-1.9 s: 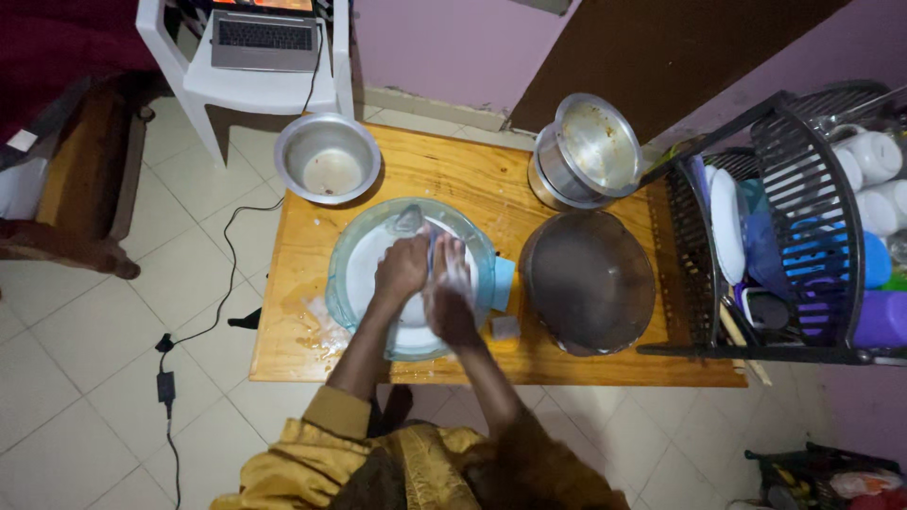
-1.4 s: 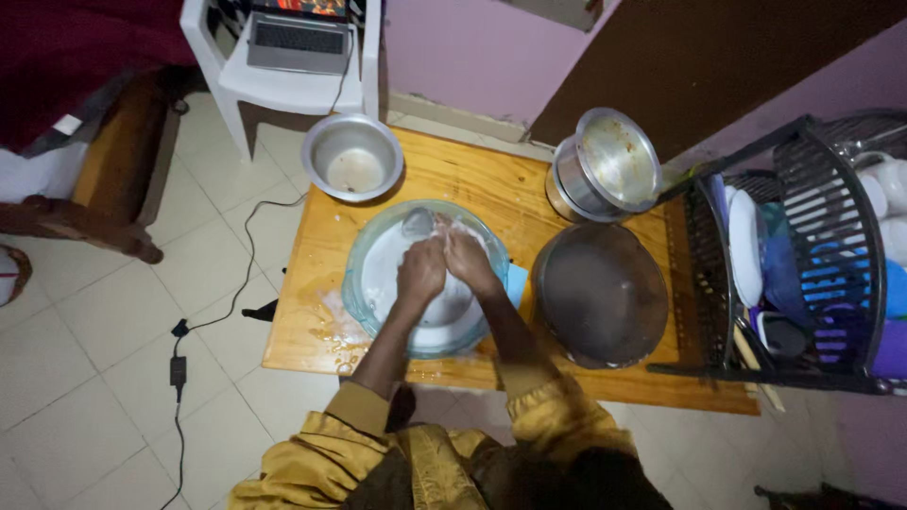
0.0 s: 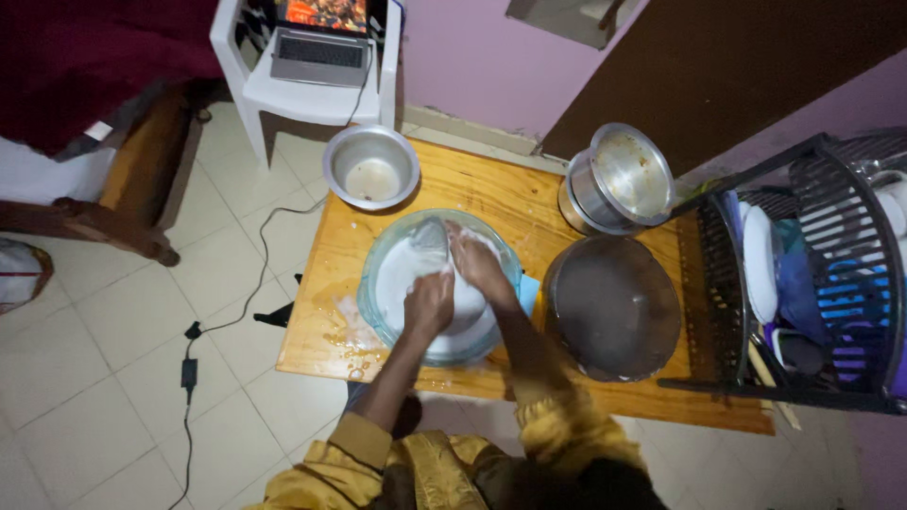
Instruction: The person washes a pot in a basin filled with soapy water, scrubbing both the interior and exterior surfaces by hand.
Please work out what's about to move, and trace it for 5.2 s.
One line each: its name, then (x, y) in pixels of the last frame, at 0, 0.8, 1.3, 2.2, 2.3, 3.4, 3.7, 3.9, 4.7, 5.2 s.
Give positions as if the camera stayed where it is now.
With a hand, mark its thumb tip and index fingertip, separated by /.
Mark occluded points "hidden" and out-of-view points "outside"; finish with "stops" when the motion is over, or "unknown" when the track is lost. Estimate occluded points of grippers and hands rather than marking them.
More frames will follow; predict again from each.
left hand: (449, 277)/(449, 281) (449, 265)/(450, 276) (452, 235)/(450, 251) (450, 266)/(450, 284) (450, 262)/(450, 276) (460, 268)/(459, 270) (455, 238)/(456, 257) (449, 275)/(453, 275) (453, 247)/(450, 264) (440, 280)/(436, 289)
right hand: (452, 239)/(447, 224) (458, 236)/(453, 214) (457, 294)/(455, 265) (452, 232)/(447, 225) (457, 257)/(454, 230) (474, 243)/(473, 217) (437, 321)/(451, 285) (447, 291)/(460, 258) (453, 297)/(460, 263) (463, 238)/(465, 223)

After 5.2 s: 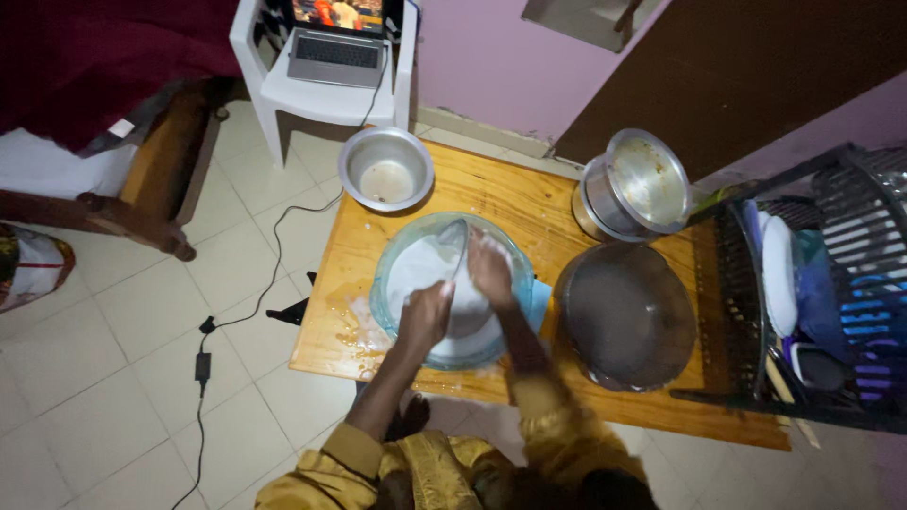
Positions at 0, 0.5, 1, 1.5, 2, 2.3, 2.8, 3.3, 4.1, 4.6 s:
small blue scouring pad: hidden hidden hidden hidden (463, 269) (467, 276) (474, 288) hidden hidden hidden
left hand: (451, 287)/(448, 296) (456, 280)/(458, 281) (460, 262)/(459, 275) (460, 263)/(457, 266) (453, 289)/(460, 307) (458, 302)/(456, 314) (456, 272)/(457, 291) (456, 280)/(454, 302) (458, 276)/(462, 284) (463, 283)/(464, 272)
right hand: (476, 245)/(478, 229) (466, 273)/(465, 246) (463, 274)/(470, 239) (457, 258)/(457, 239) (461, 279)/(471, 248) (458, 231)/(455, 223) (452, 330)/(470, 293) (495, 245)/(476, 235) (462, 246)/(459, 227) (464, 258)/(458, 238)

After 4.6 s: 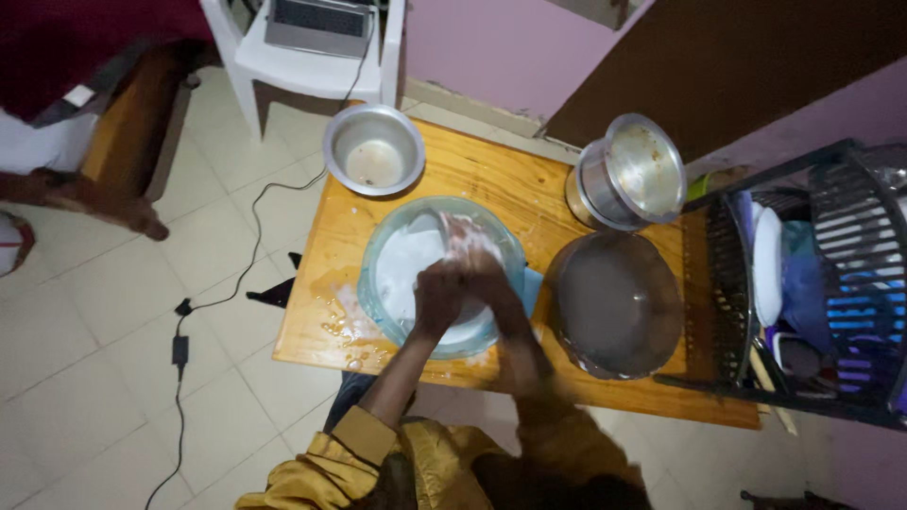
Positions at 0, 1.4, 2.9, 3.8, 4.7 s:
soapy aluminium pot: (453, 269) (457, 272) (440, 278) (425, 279) (437, 281)
left hand: (458, 273)/(459, 262) (472, 267)/(455, 244) (397, 253)/(403, 287) (378, 257)/(390, 284) (392, 251)/(401, 283)
right hand: (458, 246)/(451, 226) (431, 320)/(463, 285) (484, 244)/(473, 231) (444, 251)/(455, 230) (479, 249)/(474, 245)

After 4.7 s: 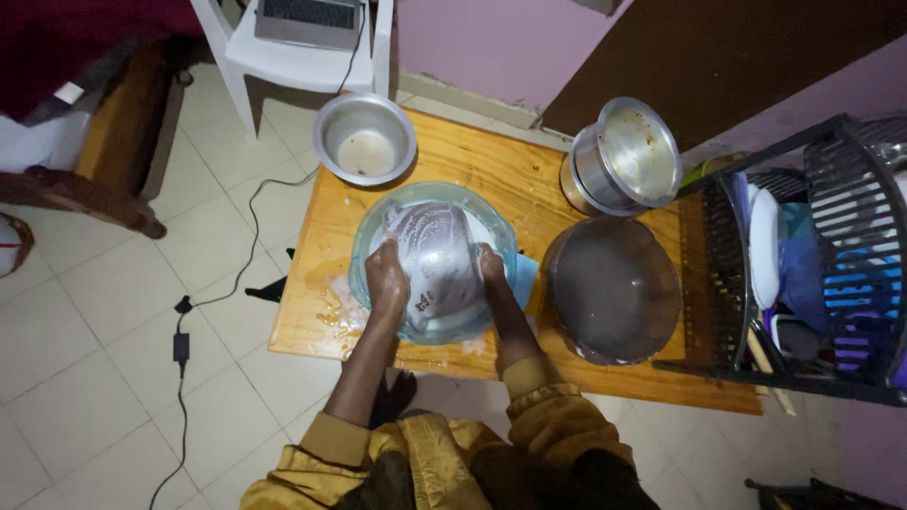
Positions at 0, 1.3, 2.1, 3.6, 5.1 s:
soapy aluminium pot: (435, 264) (435, 257) (456, 259) stops
left hand: (388, 234)/(398, 266) (389, 232)/(406, 270) (434, 242)/(435, 264) (444, 318)/(441, 304) (482, 266)/(494, 261)
right hand: (478, 232)/(472, 228) (479, 211)/(457, 202) (440, 277)/(445, 249) (443, 308)/(433, 293) (421, 286)/(423, 283)

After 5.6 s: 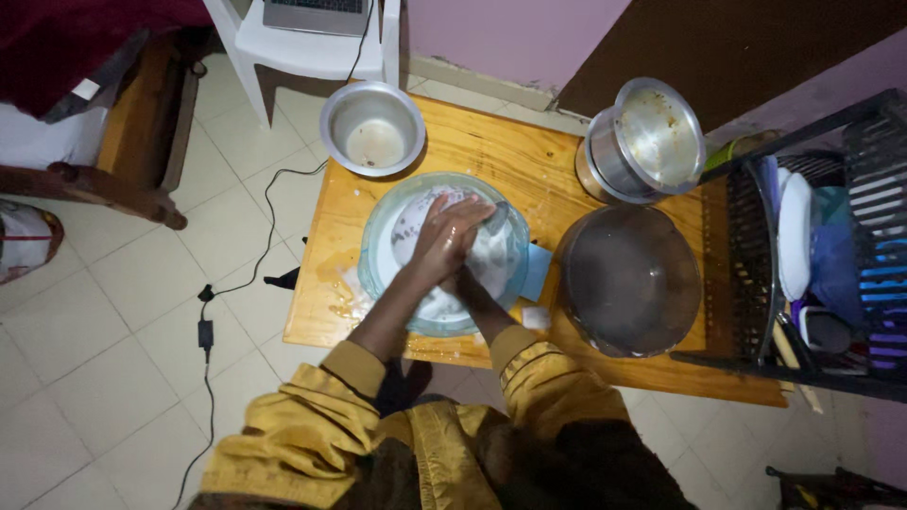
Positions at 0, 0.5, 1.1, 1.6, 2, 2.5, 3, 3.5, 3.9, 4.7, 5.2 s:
left hand: (478, 228)/(492, 214) (468, 218)/(474, 195) (467, 215)/(470, 195) (464, 215)/(470, 199) (462, 217)/(464, 191) (466, 228)/(462, 201) (476, 218)/(483, 203) (464, 231)/(470, 204) (466, 220)/(470, 200) stops
right hand: (422, 265)/(426, 264) (425, 278)/(429, 278) (421, 256)/(424, 257) (414, 262)/(419, 264) (434, 241)/(435, 245) (479, 194)/(470, 201) (468, 206)/(464, 212) (436, 223)/(454, 214) (414, 260)/(413, 240) (434, 234)/(439, 221) (423, 264)/(421, 244)

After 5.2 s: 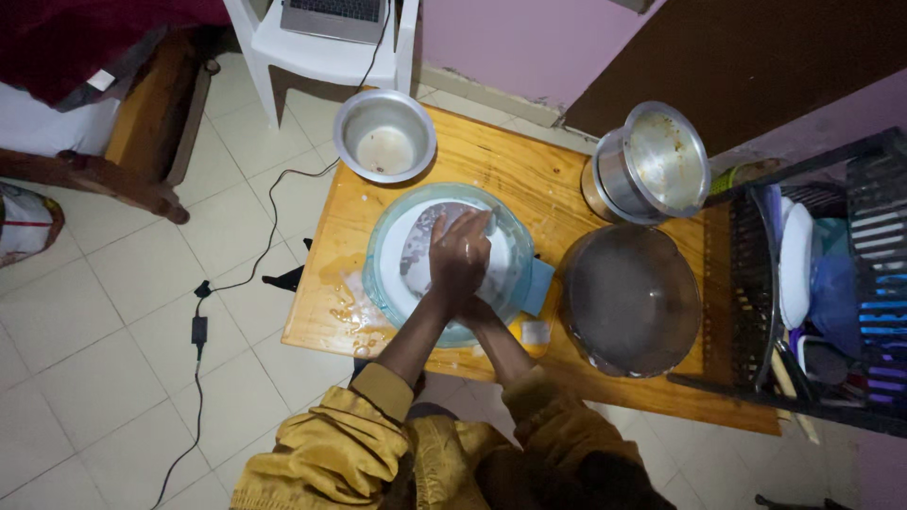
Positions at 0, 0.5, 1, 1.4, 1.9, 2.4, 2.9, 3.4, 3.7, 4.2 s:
right hand: (434, 279)/(433, 259) (432, 286)/(437, 260) (436, 268)/(440, 242) (454, 232)/(479, 222) (432, 290)/(429, 275) (443, 242)/(448, 240) (435, 264)/(434, 247) (429, 279)/(436, 265) (438, 251)/(459, 245) (454, 228)/(485, 226)

